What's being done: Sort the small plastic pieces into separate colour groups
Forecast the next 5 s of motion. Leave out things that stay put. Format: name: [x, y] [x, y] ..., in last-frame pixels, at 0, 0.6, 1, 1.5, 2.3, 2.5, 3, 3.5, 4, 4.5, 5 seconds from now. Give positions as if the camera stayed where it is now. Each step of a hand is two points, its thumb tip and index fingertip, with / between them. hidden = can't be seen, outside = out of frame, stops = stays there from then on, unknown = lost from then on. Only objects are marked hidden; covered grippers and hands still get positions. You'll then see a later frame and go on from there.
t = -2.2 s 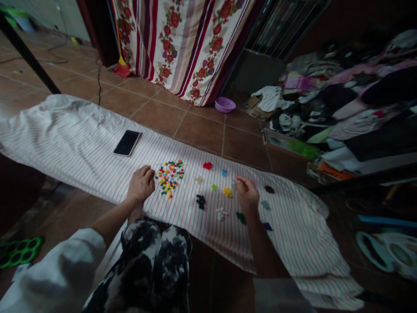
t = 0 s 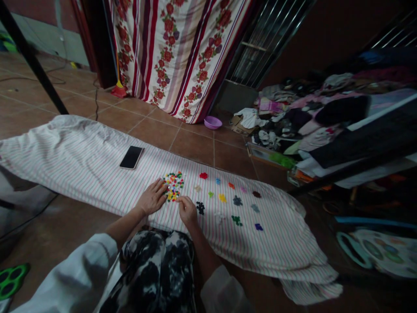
small grey plastic piece: hidden hidden [176, 178] [176, 179] [240, 200] [241, 201] hidden hidden hidden hidden hidden
left hand: [166, 197]/[169, 186] [161, 192]/[162, 181] [160, 191]/[162, 181] [160, 192]/[163, 186] [160, 193]/[162, 189] [160, 193]/[162, 189] [159, 192]/[162, 188] [155, 190]/[158, 184] stops
right hand: [182, 203]/[176, 203] [178, 181]/[174, 181] [177, 180]/[175, 180] [179, 182]/[177, 180] [244, 202]/[241, 200] [244, 203]/[241, 200] [244, 201]/[241, 198] [195, 201]/[188, 198] [178, 202]/[171, 198] [176, 189]/[173, 189] [175, 188]/[173, 189]

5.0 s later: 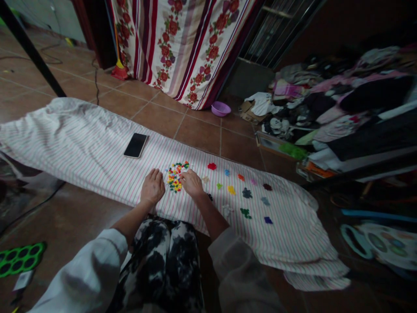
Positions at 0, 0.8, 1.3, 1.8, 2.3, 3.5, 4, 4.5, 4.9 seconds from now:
small purple plastic piece: hidden [178, 177] [189, 176] [197, 180] [226, 191] [268, 219] hidden hidden hidden
right hand: [181, 179]/[180, 180] [180, 179]/[178, 178] [190, 179]/[192, 178] [198, 182]/[197, 180] [229, 192]/[225, 189] [276, 226]/[269, 219] [278, 222]/[274, 215] [197, 198]/[191, 195] [182, 194]/[174, 189]

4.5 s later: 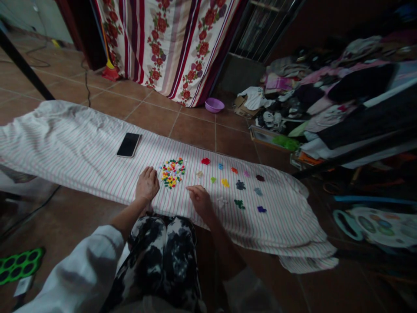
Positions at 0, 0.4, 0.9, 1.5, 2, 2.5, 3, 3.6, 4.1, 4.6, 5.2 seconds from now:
small green plastic piece: hidden hidden [167, 185] [167, 186] [167, 186] [176, 185] [191, 191] [221, 195] [241, 206] hidden hidden
right hand: [192, 192]/[186, 190] [176, 190]/[169, 185] [170, 188]/[166, 184] [168, 187]/[166, 185] [169, 188]/[166, 186] [177, 189]/[176, 187] [193, 193]/[190, 190] [220, 198]/[217, 195] [244, 209]/[241, 206] [245, 206]/[241, 205] [190, 193]/[185, 188]

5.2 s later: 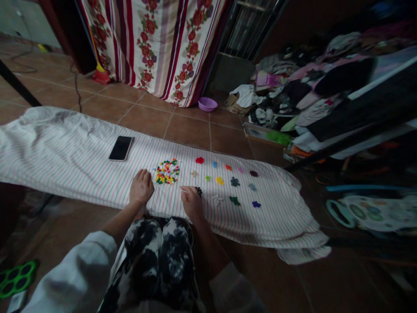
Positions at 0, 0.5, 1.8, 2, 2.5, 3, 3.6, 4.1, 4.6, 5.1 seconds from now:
small green plastic piece: hidden hidden [173, 182] [175, 183] [199, 194] [232, 201] [230, 198] [232, 199] hidden hidden
right hand: [184, 193]/[180, 188] [177, 184]/[173, 178] [177, 185]/[174, 183] [179, 188]/[175, 184] [202, 199]/[198, 195] [237, 206]/[234, 202] [230, 201]/[228, 196] [232, 202]/[230, 198] [230, 200]/[228, 199] [231, 197]/[228, 196]

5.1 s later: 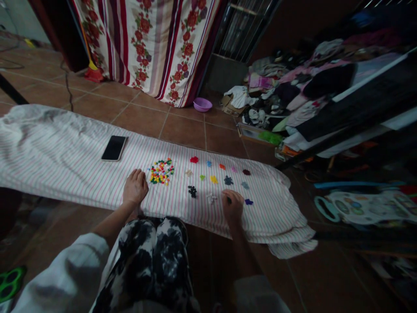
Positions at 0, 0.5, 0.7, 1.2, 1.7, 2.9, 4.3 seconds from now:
small green plastic piece: hidden hidden hidden [168, 173] [170, 174] [231, 201] hidden
right hand: [225, 195]/[222, 194] [179, 184]/[174, 181] [172, 179]/[167, 177] [171, 176]/[166, 175] [171, 177]/[170, 175] [234, 203]/[232, 202] [229, 200]/[230, 197]

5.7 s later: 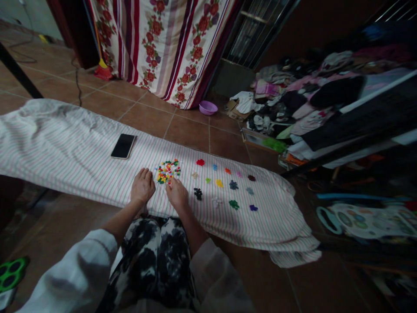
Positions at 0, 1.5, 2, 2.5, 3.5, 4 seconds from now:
small green plastic piece: [169, 181] [189, 190] [225, 195] [235, 200] [231, 201] hidden
right hand: [168, 184]/[168, 180] [190, 193]/[190, 191] [227, 200]/[224, 196] [238, 203]/[232, 200] [232, 203]/[228, 200] [232, 201]/[229, 200]

